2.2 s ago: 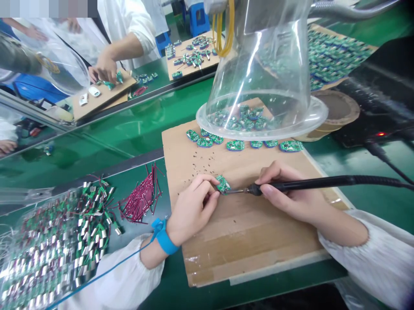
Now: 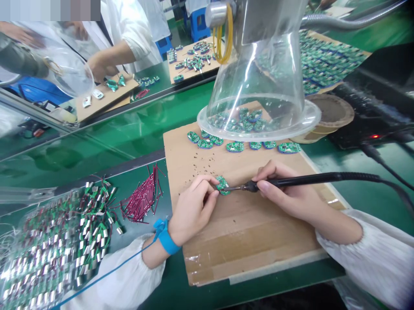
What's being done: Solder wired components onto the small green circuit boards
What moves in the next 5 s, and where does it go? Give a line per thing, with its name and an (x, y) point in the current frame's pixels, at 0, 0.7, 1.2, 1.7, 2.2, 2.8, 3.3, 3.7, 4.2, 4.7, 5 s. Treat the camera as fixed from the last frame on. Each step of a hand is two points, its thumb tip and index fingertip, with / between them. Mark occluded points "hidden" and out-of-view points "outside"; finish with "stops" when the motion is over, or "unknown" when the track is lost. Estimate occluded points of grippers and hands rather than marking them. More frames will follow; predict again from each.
black soldering iron: (286, 182) (295, 178) (298, 169) (239, 189) (236, 192) (232, 195) (234, 199) (243, 195) (271, 177) (250, 194) (250, 191)
small green circuit board: (223, 185) (222, 186) (223, 186) (218, 188) (218, 190) (218, 193) (218, 195) (220, 194) (220, 194) (224, 189) (225, 189)
small metal component with green wires: hidden hidden hidden hidden hidden hidden (89, 153) (208, 158) (202, 212) (206, 201) (208, 204)
left hand: (215, 193)/(213, 200) (215, 193)/(213, 200) (215, 193)/(213, 201) (169, 170)/(170, 164) (101, 190)/(102, 188) (101, 173)/(96, 174) (72, 154)/(76, 157) (208, 167)/(208, 160) (215, 203)/(214, 206) (221, 195)/(221, 196) (222, 200)/(223, 197)
right hand: (257, 183)/(261, 186) (267, 174)/(269, 180) (275, 163)/(274, 165) (229, 189)/(217, 178) unknown

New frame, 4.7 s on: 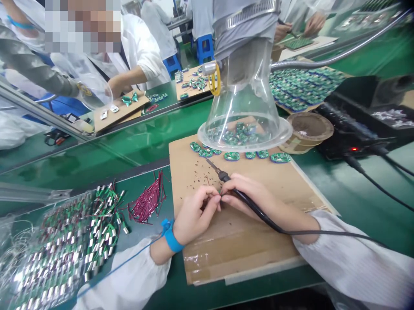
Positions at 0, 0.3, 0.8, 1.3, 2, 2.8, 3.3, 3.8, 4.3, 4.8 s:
black soldering iron: (243, 197) (244, 195) (245, 200) (272, 193) (281, 180) (276, 181) (275, 181) (274, 184) stops
small metal component with green wires: (205, 203) (207, 206) (208, 205) (203, 198) (211, 195) stops
right hand: (225, 199)/(224, 195) (224, 198)/(227, 197) (226, 200)/(228, 201) (249, 186)/(244, 171) (259, 177)/(263, 186) (252, 179)/(258, 186) (250, 182)/(255, 187) (249, 185)/(253, 188) stops

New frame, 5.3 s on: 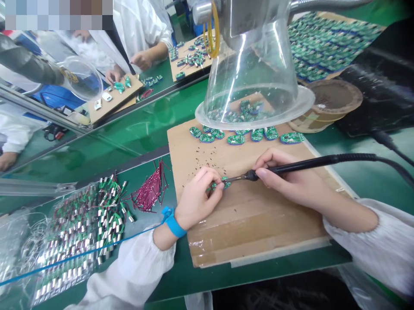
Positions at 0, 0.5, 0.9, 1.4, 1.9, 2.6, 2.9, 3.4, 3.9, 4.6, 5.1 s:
black soldering iron: (285, 168) (284, 170) (290, 169) (301, 165) (311, 159) (303, 159) (305, 162) (309, 166) (305, 171) (296, 184) (297, 179)
small green circuit board: (224, 183) (224, 184) (223, 184) (222, 185) (222, 185) (174, 156) (202, 170) (202, 170) (209, 177) (219, 184) (219, 184)
small metal component with green wires: (212, 187) (211, 188) (206, 188) (200, 176) (126, 135) (126, 135) (126, 135) (135, 138) (151, 148) (207, 183) (207, 181)
left hand: (220, 185)/(221, 188) (221, 185)/(222, 188) (218, 183)/(218, 185) (208, 175)/(208, 178) (200, 168)/(199, 159) (183, 159)/(177, 156) (180, 157)/(174, 147) (145, 134)/(146, 133) (209, 171)/(212, 171) (215, 182)/(214, 184) (215, 185)/(216, 186)
right hand: (255, 171)/(259, 174) (254, 174)/(257, 173) (263, 169)/(266, 168) (273, 161)/(273, 159) (281, 154)/(280, 147) (276, 156)/(273, 146) unknown

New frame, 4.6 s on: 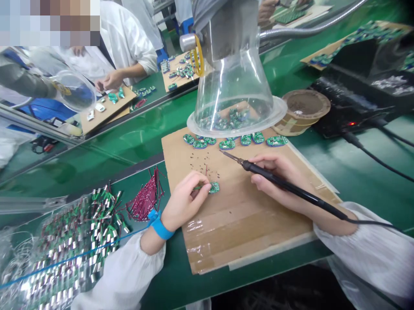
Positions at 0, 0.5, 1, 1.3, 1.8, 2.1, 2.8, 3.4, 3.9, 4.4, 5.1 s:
black soldering iron: (281, 183) (282, 179) (278, 182) (278, 182) (281, 179) (279, 182) (319, 164) (385, 150) (282, 172) (275, 176) (275, 178)
small metal component with green wires: (199, 187) (199, 185) (197, 185) (198, 184) (199, 185) (198, 185) (205, 182) (208, 194) (196, 189) (194, 178) (194, 181)
right hand: (252, 176)/(251, 163) (258, 177)/(260, 183) (254, 182)/(255, 183) (255, 182)/(256, 183) (258, 177)/(259, 182) (254, 182)/(255, 184) (297, 154)/(294, 160) (342, 139)/(349, 127) (257, 169)/(259, 172) (255, 177)/(256, 180) (253, 179)/(254, 181)

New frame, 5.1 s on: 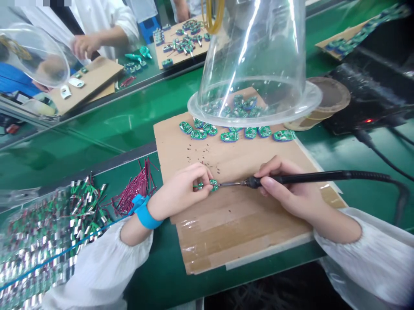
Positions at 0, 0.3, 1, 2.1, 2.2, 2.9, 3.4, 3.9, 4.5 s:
right hand: (261, 178)/(261, 179) (257, 179)/(257, 179) (258, 178)/(258, 180) (260, 173)/(262, 178) (261, 173)/(262, 178) (260, 175)/(261, 177) (261, 173)/(262, 176) (265, 171)/(264, 170) (267, 177)/(264, 166)

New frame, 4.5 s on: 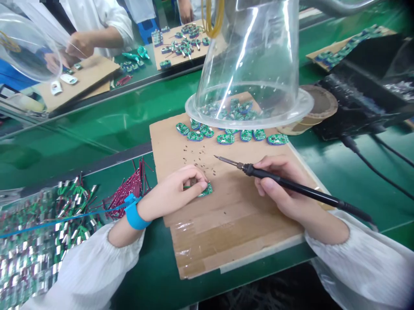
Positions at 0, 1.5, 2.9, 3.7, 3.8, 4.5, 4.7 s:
right hand: (260, 180)/(258, 168) (259, 184)/(253, 185) (255, 184)/(250, 184) (258, 183)/(254, 183) (261, 180)/(256, 181) (267, 174)/(262, 174) (268, 173)/(263, 173)

